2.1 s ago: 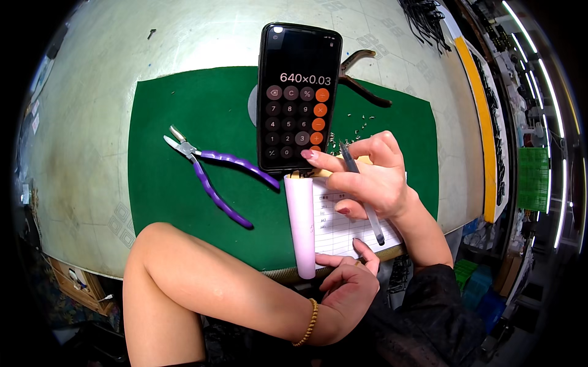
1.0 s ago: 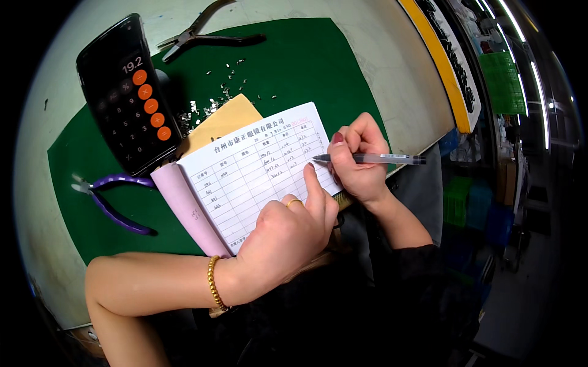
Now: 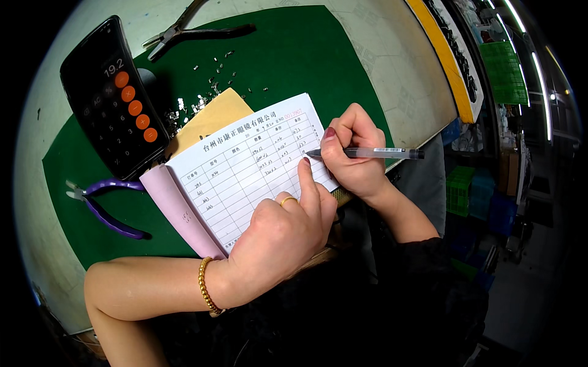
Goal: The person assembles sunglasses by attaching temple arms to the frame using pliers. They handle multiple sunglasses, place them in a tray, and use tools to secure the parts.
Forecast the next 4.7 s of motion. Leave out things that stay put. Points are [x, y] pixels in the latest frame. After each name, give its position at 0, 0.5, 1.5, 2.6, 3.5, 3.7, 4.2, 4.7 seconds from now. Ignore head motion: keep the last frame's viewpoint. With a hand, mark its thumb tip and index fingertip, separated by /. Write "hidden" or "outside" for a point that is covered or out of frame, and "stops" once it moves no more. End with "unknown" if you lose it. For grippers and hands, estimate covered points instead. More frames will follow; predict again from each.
clear gel pen with black grip: [367, 152] [371, 149] [365, 267] [347, 256] [247, 230] [171, 300] [107, 360] hidden
receipt book with pink pages and yellow cover: [240, 175] [240, 175] [240, 175] [240, 175] [248, 170] [278, 158] [108, 329] hidden
left hand: [292, 208]/[298, 191] [292, 208]/[299, 191] [281, 284]/[284, 250] [301, 282]/[302, 257] [222, 236]/[148, 207] [277, 250]/[194, 198] [114, 361]/[102, 355] [86, 326]/[81, 324]
right hand: [323, 132]/[343, 142] [331, 127]/[349, 136] [354, 285]/[342, 267] [320, 281]/[315, 267] [261, 212]/[230, 202] [276, 219]/[270, 204] [231, 249]/[205, 252] [298, 228]/[282, 229]

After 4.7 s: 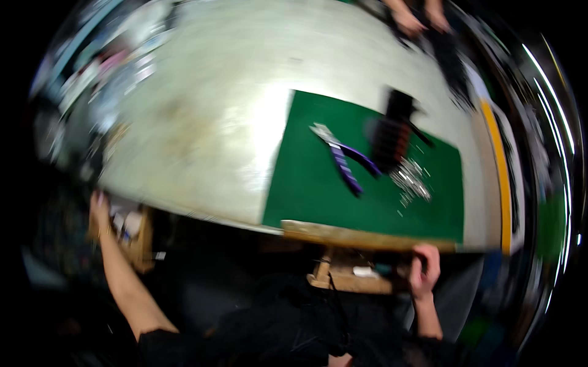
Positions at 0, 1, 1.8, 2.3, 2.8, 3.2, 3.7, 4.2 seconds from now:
black smartphone: [392, 131] [392, 131] [402, 134] [400, 135] [382, 118] [394, 120] stops
shorter stack of black glasses frames: hidden hidden [453, 86] [453, 86] [453, 86] [453, 86] [453, 86] [427, 81]
left hand: [104, 194]/[101, 187] [375, 173]/[363, 119] [401, 142]/[390, 125] [376, 114]/[382, 121] [358, 94]/[361, 109] [341, 93]/[337, 82] [402, 53]/[394, 46] [402, 27]/[393, 26]
right hand: [417, 257]/[416, 249] [385, 259]/[379, 254] [395, 277]/[388, 271] [406, 278]/[397, 270] [434, 190]/[443, 168] [408, 192]/[405, 162] [440, 137]/[454, 139] [417, 114]/[445, 110]

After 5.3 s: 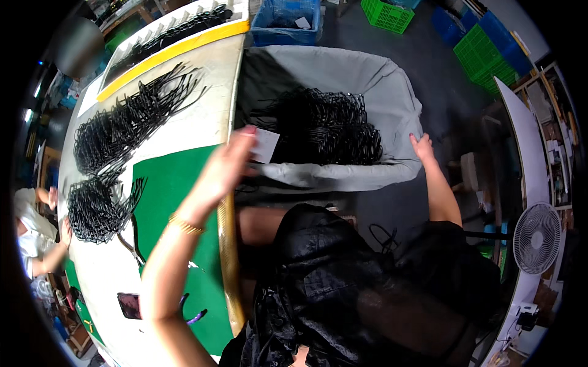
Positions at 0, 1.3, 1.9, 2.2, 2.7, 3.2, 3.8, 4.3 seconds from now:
crate lined with grey cloth: [326, 119] [332, 124] [314, 117] [313, 124] [336, 114] [328, 102] [311, 113] [311, 113]
left hand: [248, 132]/[257, 138] [312, 188]/[297, 184] [255, 150]/[234, 136] [306, 196]/[303, 193] [291, 159]/[276, 154] [285, 181]/[280, 169] [109, 203]/[110, 201] [63, 214]/[64, 222]
right hand: [412, 135]/[425, 132] [342, 196]/[335, 199] [386, 125]/[391, 126] [381, 136]/[386, 134] [377, 158]/[370, 165] [287, 147]/[275, 165] [197, 123]/[188, 114] [127, 232]/[121, 203]

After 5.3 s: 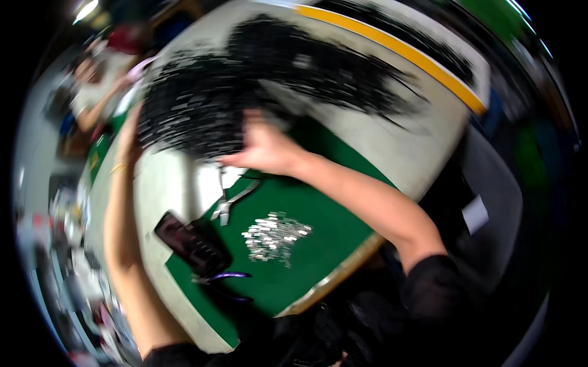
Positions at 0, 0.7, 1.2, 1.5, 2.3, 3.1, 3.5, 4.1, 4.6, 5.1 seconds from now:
shorter stack of black glasses frames: [195, 108] [484, 182] [418, 213] [409, 211] hidden hidden hidden hidden hidden hidden
longer stack of black glasses frames: [317, 66] [317, 66] [317, 66] [317, 66] [298, 62] [345, 96] [363, 136] [445, 156] [438, 217] [434, 216]
left hand: [137, 106]/[148, 103] [445, 99]/[437, 91] [395, 205]/[393, 179] [388, 202]/[377, 178] [211, 35]/[200, 39] [259, 54]/[253, 62] [264, 86]/[272, 88] [356, 68]/[353, 62] [407, 186]/[385, 173] [417, 193]/[403, 164]
right hand: [222, 164]/[222, 138] [495, 259]/[509, 221] [441, 256]/[442, 237] [436, 254]/[438, 239] [344, 125]/[357, 81] [404, 153]/[399, 130] [422, 201]/[422, 176] [466, 230]/[474, 211] [462, 262]/[464, 249] [461, 260]/[462, 256]

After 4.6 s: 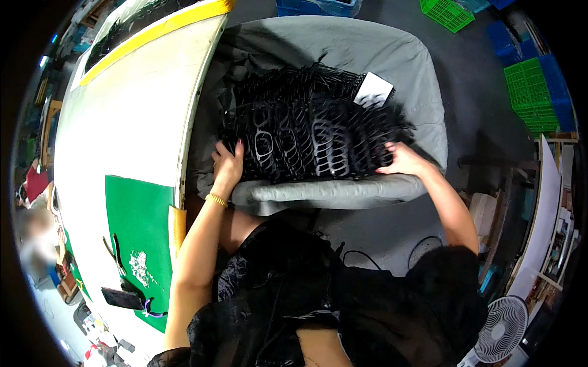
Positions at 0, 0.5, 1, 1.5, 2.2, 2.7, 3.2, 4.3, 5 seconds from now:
longer stack of black glasses frames: [311, 139] [314, 138] [300, 135] [321, 121] [320, 139] [320, 139] [320, 139] [378, 76] outside
crate lined with grey cloth: [322, 115] [322, 115] [322, 115] [322, 115] [322, 115] [322, 115] [322, 115] [352, 54] outside
wooden stool with reddish seat: hidden hidden hidden hidden [325, 257] [376, 306] hidden hidden hidden
left hand: [239, 138]/[218, 140] [258, 136]/[230, 118] [289, 151]/[263, 130] [185, 308]/[195, 292] [190, 322]/[183, 319] [188, 324]/[181, 320] [240, 264]/[231, 260] [351, 143]/[347, 156] outside
right hand: [381, 172]/[379, 154] [393, 162]/[393, 156] [305, 160]/[293, 133] [332, 146]/[326, 123] [342, 318]/[344, 312] [351, 323]/[355, 315] [445, 207]/[445, 202] [407, 26]/[403, 29] outside

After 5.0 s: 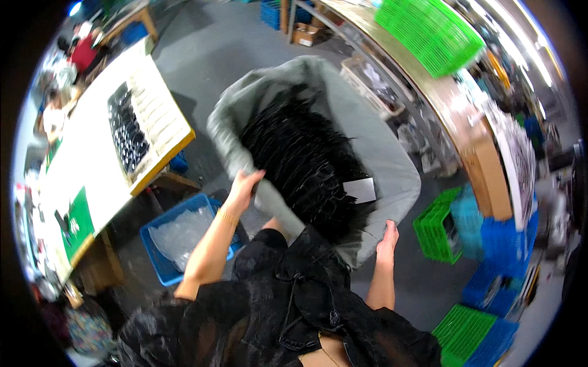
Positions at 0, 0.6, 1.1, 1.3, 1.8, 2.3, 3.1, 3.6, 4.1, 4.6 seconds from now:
longer stack of black glasses frames: [292, 174] [339, 143] [332, 120] [332, 120] [332, 120] [332, 120] [332, 120] [332, 120] [332, 120] hidden
crate lined with grey cloth: [312, 161] [345, 139] [340, 124] stops
metal hook rod with red handle: hidden hidden hidden [191, 250] [201, 245] [194, 251] [175, 239] [229, 77] [235, 64] [264, 60]
left hand: [264, 171]/[259, 168] [284, 167]/[282, 165] [253, 297]/[255, 296] [269, 284]/[272, 289] [255, 283]/[254, 288] [256, 283]/[258, 285] [228, 294]/[228, 294] [171, 206]/[173, 206] [158, 181]/[166, 181] [149, 204]/[156, 206]
right hand: [389, 221]/[387, 219] [384, 189]/[380, 192] [336, 181]/[345, 190] [266, 207]/[271, 211] [237, 242]/[238, 241] [221, 254]/[221, 255] [227, 216]/[222, 216] [278, 138]/[275, 138] [279, 111]/[278, 114] [300, 94]/[303, 97]

